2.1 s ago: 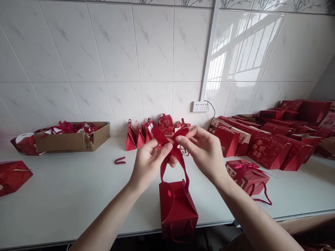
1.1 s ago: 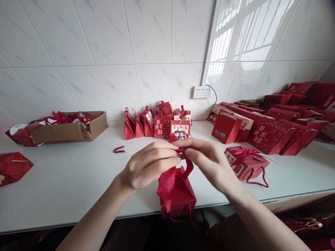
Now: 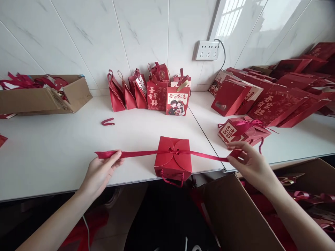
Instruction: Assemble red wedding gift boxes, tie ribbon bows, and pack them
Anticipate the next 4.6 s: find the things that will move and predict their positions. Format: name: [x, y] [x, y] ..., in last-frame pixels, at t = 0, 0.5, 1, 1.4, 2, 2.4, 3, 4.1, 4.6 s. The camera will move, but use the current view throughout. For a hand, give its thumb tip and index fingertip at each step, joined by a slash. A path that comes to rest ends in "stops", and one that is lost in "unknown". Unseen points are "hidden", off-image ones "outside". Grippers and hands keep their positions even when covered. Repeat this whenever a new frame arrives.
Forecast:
red gift box with petal flaps: [173, 159] [173, 159] [173, 160] [177, 163] [176, 167] [176, 168] [175, 167] [178, 169] [173, 171]
red satin ribbon: [173, 151] [175, 153] [174, 155] [175, 156] [165, 154] [171, 148] [171, 148] [175, 150] [174, 152]
left hand: [122, 152]/[120, 153] [159, 152]/[151, 164] [154, 149]/[145, 161] [158, 156]/[149, 170] [160, 160]/[160, 160] [167, 142]/[173, 149] [170, 138]/[169, 140] [176, 147]/[171, 152] [174, 144]/[169, 151]
right hand: [225, 155]/[226, 148] [189, 153]/[194, 168] [192, 156]/[203, 161] [194, 149]/[196, 157] [174, 147]/[168, 152] [173, 149]/[174, 146] [174, 152]/[179, 137] [177, 145]/[177, 143] [178, 158]/[177, 157]

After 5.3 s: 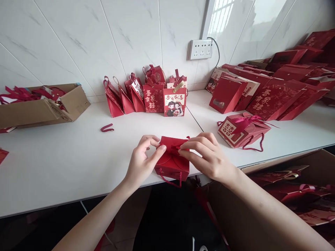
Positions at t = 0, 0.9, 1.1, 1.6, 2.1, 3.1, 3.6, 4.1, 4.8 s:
red gift box with petal flaps: [173, 160] [178, 166] [182, 166] [182, 166] [178, 166] [182, 167] [186, 170] [186, 167] [186, 167]
red satin ribbon: [173, 151] [175, 155] [179, 156] [181, 155] [176, 159] [180, 159] [184, 157] [184, 160] [182, 159]
left hand: [163, 146]/[159, 151] [160, 157]/[163, 160] [163, 160]/[177, 156] [166, 161]/[182, 154] [165, 160]/[159, 167] [161, 157]/[158, 158] [174, 157]/[177, 159] stops
right hand: [190, 152]/[179, 154] [160, 148]/[162, 147] [161, 139]/[164, 140] [187, 158]/[207, 172] [185, 168]/[197, 171] [197, 141]/[195, 141] [171, 151]/[164, 155] [175, 139]/[174, 137] [180, 132]/[182, 134]

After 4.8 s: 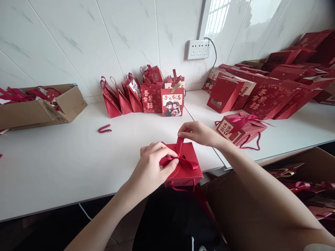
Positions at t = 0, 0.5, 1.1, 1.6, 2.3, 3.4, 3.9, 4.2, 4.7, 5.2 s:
red gift box with petal flaps: [184, 167] [180, 167] [182, 168] [183, 168] [180, 144] [182, 146] [181, 147] stops
red satin ribbon: [180, 159] [178, 158] [180, 161] [182, 159] [179, 138] [182, 138] [181, 139] [180, 139] [183, 139] [179, 136]
left hand: [173, 159]/[176, 158] [163, 153]/[153, 168] [163, 160]/[154, 174] [155, 157]/[158, 163] [155, 143]/[156, 145] [178, 135]/[177, 137] [178, 136]/[177, 139] [177, 137]/[177, 139] [178, 138]/[177, 140] [164, 129]/[160, 144]
right hand: [179, 133]/[180, 134] [191, 168]/[201, 170] [199, 154]/[207, 168] [209, 162]/[200, 155] [197, 147]/[197, 136] [178, 154]/[190, 169] [179, 157]/[191, 172] [196, 129]/[199, 139] [202, 142]/[210, 153] [199, 115]/[206, 132]

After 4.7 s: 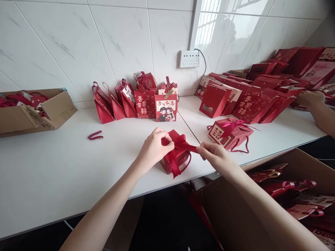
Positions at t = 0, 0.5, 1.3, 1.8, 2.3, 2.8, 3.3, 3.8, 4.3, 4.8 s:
red gift box with petal flaps: [175, 153] [174, 152] [174, 151] [174, 152] [169, 150] [175, 148] [176, 154] stops
red satin ribbon: [176, 144] [173, 142] [172, 143] [173, 145] [167, 142] [178, 144] [175, 146] [176, 145] [177, 146] [172, 144]
left hand: [171, 144]/[171, 146] [158, 135]/[154, 151] [165, 142]/[158, 155] [163, 146]/[154, 155] [161, 132]/[160, 139] [173, 145]/[172, 148] [174, 144]/[172, 148] [173, 145]/[172, 148] [173, 145]/[172, 148] [163, 133]/[155, 145]
right hand: [195, 147]/[203, 158] [191, 121]/[199, 137] [179, 138]/[188, 144] [183, 138]/[188, 144] [162, 177]/[164, 152] [169, 167]/[166, 170] [191, 150]/[189, 148] [193, 145]/[199, 161] [195, 166]/[204, 175] [186, 132]/[197, 143]

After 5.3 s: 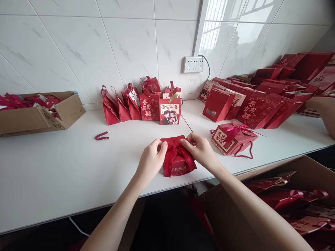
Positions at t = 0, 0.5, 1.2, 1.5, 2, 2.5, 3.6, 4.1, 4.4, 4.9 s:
red gift box with petal flaps: [177, 156] [176, 156] [178, 157] [177, 156] [177, 155] [185, 152] [294, 188] [300, 188] [303, 189] [313, 195]
red satin ribbon: [175, 146] [174, 146] [176, 146] [176, 147] [176, 146] [185, 151] [289, 187] [301, 192] [320, 206] [326, 212]
left hand: [166, 143]/[161, 153] [162, 144]/[158, 155] [166, 142]/[156, 154] [165, 143]/[156, 153] [164, 144]/[157, 147] [171, 165]/[166, 167] [269, 171]/[256, 177] [312, 204]/[321, 207] outside outside
right hand: [180, 139]/[189, 147] [181, 138]/[189, 148] [181, 137]/[189, 148] [183, 137]/[190, 148] [193, 158]/[184, 133] [189, 172]/[202, 134] [282, 205]/outside [280, 208]/outside [299, 210]/outside [298, 216]/outside

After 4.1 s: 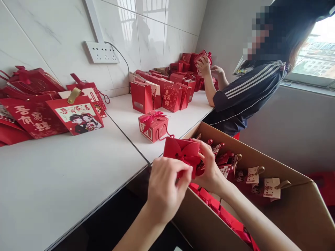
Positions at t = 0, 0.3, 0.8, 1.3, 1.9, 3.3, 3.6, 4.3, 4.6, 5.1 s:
red gift box with petal flaps: [182, 156] [183, 156] [184, 160] [185, 161] [190, 161] [176, 165] stops
red satin ribbon: [183, 159] [190, 164] [190, 168] [191, 172] [187, 164] [176, 163] stops
red double-happiness gift box with pink bow: [153, 126] [153, 126] [153, 126] [153, 126] [153, 126] [153, 126] [153, 126] [125, 146] [88, 193] [74, 191]
left hand: [185, 166]/[186, 167] [198, 182]/[203, 183] [198, 190]/[203, 194] [196, 195]/[201, 199] [160, 152]/[162, 154] [172, 182]/[171, 167] [170, 183]/[173, 169] [115, 187]/[120, 185] [46, 200]/[52, 188] [61, 214]/[61, 210]
right hand: [182, 174]/[200, 143] [187, 171]/[210, 147] [186, 176]/[214, 150] [188, 176]/[214, 151] [193, 175]/[207, 151] [180, 175]/[179, 163] [182, 151]/[187, 139] [121, 165]/[143, 130] [98, 231]/[118, 162] [84, 208]/[75, 190]

